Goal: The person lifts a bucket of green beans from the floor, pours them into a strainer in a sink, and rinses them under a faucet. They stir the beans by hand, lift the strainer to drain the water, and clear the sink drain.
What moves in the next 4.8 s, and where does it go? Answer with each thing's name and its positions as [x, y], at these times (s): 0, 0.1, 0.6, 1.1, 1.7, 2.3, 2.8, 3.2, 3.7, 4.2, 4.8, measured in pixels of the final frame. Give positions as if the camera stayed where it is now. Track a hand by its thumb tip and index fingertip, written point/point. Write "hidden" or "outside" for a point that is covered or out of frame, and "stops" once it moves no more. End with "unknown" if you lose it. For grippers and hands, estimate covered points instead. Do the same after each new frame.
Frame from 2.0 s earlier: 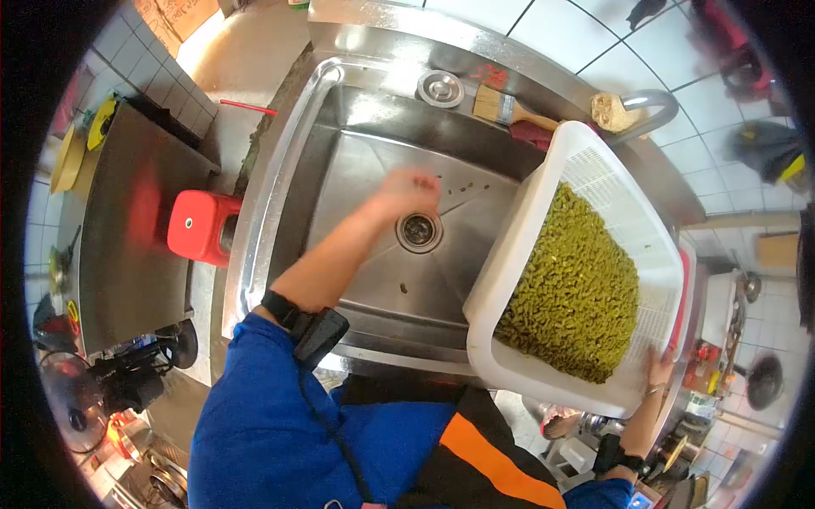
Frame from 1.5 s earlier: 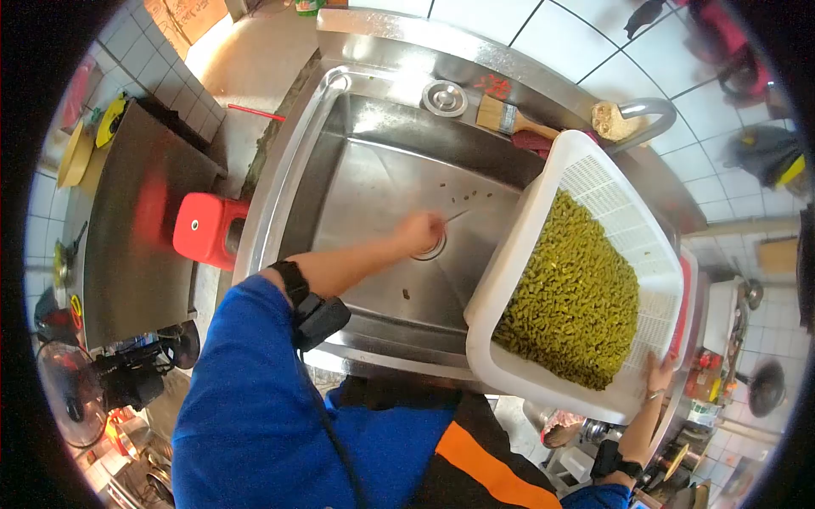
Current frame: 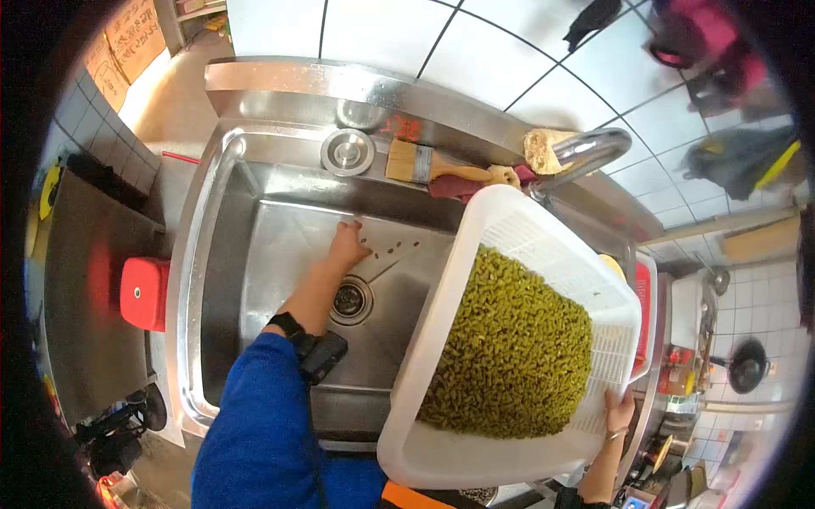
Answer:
white plastic strainer of green beans: [509, 337] [510, 341] [524, 351] [519, 347] [508, 350] [508, 343] [517, 349] [491, 354] [556, 396] [535, 379] [534, 384]
left hand: [370, 248]/[360, 226] [374, 258]/[365, 230] [419, 249]/[427, 239] [385, 255]/[388, 242] [395, 252]/[396, 250] [456, 203]/[466, 187] [413, 244]/[414, 242] [384, 238]/[384, 241] [484, 338]/[517, 295] [447, 345]/[446, 299] [439, 350]/[444, 307]
right hand: [610, 392]/[619, 381] [609, 393]/[618, 383] [610, 392]/[618, 382] [610, 393]/[617, 386] [611, 394]/[621, 385] [609, 394]/[619, 384] [608, 392]/[616, 383] [609, 394]/[619, 387] [626, 386]/[644, 374] [597, 295]/[596, 298] [496, 353]/[495, 328]

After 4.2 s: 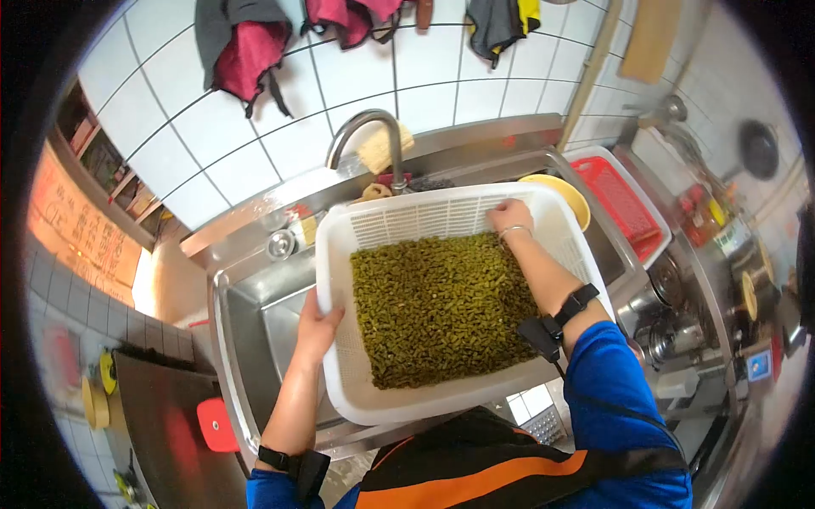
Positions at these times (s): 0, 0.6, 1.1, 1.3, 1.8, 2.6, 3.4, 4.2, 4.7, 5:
curved chrome faucet: [376, 116] [376, 116] [376, 116] [376, 116] [376, 116] [376, 116] [376, 116] [376, 116] [381, 116] [408, 123]
left hand: [340, 307]/[328, 283] [338, 313]/[331, 288] [337, 314]/[332, 289] [338, 313]/[336, 291] [339, 313]/[336, 294] [340, 312]/[336, 290] [340, 313]/[335, 291] [338, 303]/[324, 280] [342, 155]/[337, 161] [417, 168]/[419, 172]
right hand: [490, 211]/[498, 213] [406, 302]/[395, 286] [529, 261]/[520, 246] [543, 270]/[540, 260] [509, 306]/[499, 286] [475, 341]/[450, 335] [577, 265]/[583, 266] stops

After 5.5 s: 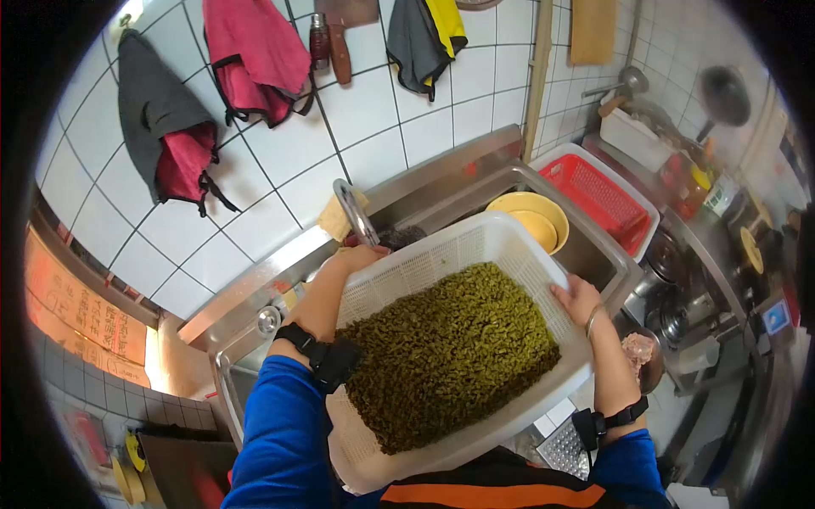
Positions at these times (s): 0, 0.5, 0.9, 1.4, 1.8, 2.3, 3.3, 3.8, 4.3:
white plastic strainer of green beans: [446, 350] [448, 353] [442, 353] [449, 344] [462, 339] [468, 337] [426, 367] [341, 411] [324, 420]
round metal drain stopper: [270, 319] [270, 319] [270, 319] [270, 319] [273, 325] [348, 397] hidden hidden hidden
left hand: [387, 258]/[386, 251] [382, 251]/[378, 244] [292, 299]/[293, 297] [263, 345]/[250, 331] [273, 329]/[266, 321] [351, 398]/[348, 395] [292, 386]/[315, 381] [213, 422]/[220, 422] [227, 426]/[232, 425]
right hand: [553, 287]/[563, 284] [552, 284]/[561, 280] [551, 285]/[561, 281] [557, 280]/[560, 278] [560, 280]/[563, 275] [561, 277]/[568, 268] [549, 287]/[559, 286] [446, 336]/[455, 343] [393, 379]/[425, 392]

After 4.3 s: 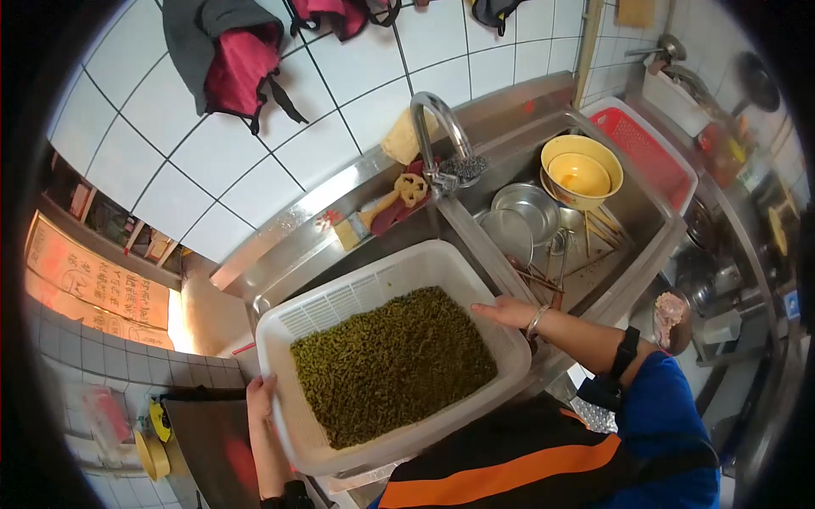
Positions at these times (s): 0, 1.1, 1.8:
white plastic strainer of green beans: [390, 359] [401, 332] [399, 332]
curved chrome faucet: [425, 101] [394, 106] [401, 104]
left hand: [272, 376]/[277, 376] [334, 377]/[314, 364] [431, 407]/[429, 386]
right hand: [473, 307]/[498, 325] [391, 152]/[385, 128] [455, 208]/[455, 200]

